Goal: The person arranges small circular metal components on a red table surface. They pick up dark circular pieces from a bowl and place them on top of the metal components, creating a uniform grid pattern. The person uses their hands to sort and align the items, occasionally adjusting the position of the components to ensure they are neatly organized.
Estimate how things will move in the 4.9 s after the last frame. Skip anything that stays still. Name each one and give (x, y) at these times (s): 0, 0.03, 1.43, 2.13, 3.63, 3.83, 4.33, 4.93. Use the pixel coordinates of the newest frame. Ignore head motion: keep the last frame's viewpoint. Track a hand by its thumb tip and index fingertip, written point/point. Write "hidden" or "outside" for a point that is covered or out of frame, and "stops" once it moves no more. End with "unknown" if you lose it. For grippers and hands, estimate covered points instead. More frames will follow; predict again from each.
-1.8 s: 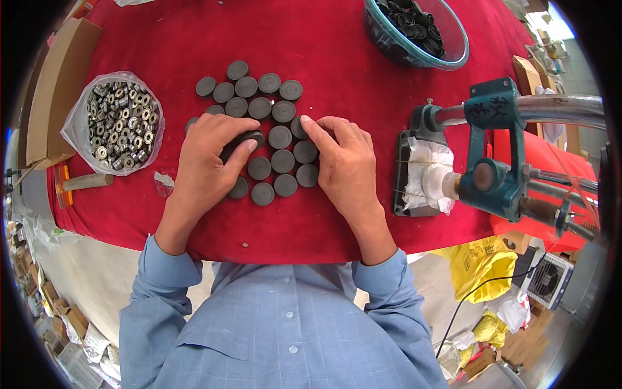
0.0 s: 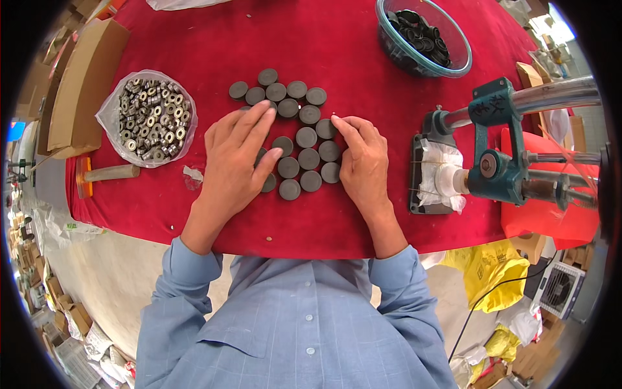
dark round disc: (266, 182) (266, 182) hidden (244, 188) (238, 182) stops
dark round disc: (290, 190) (290, 190) (290, 190) (265, 183) (257, 176) stops
dark round disc: (331, 173) (331, 173) (331, 173) (308, 181) (301, 178) stops
dark round disc: hidden hidden (360, 150) (330, 173) (319, 167) stops
left hand: (270, 151)/(270, 114) (277, 149)/(276, 110) (301, 144)/(319, 109) (263, 217)/(254, 183) (250, 133)/(227, 90) (247, 118)/(235, 83) (266, 145)/(255, 86) (247, 120)/(239, 81)
right hand: (350, 148)/(335, 119) (350, 148)/(336, 119) (353, 144)/(349, 114) (317, 200)/(308, 178) (342, 169)/(354, 142) (339, 152)/(349, 123) (278, 132)/(284, 74) (430, 210)/(441, 198)

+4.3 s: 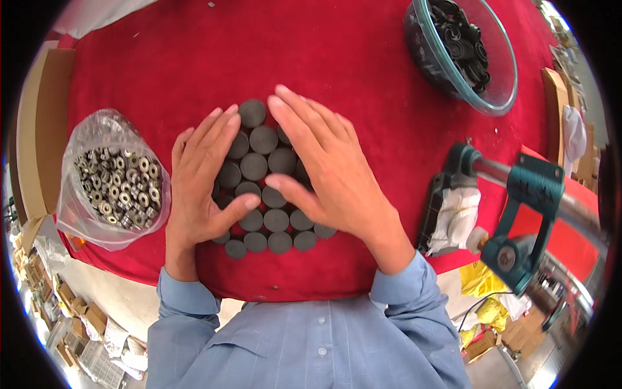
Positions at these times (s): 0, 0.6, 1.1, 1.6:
left hand: (260, 193)/(233, 112) (231, 159)/(209, 107) (218, 231)/(194, 213) (240, 228)/(222, 215)
right hand: (273, 177)/(274, 100) (439, 253)/(453, 242) (466, 231)/(492, 204) (469, 228)/(512, 172)

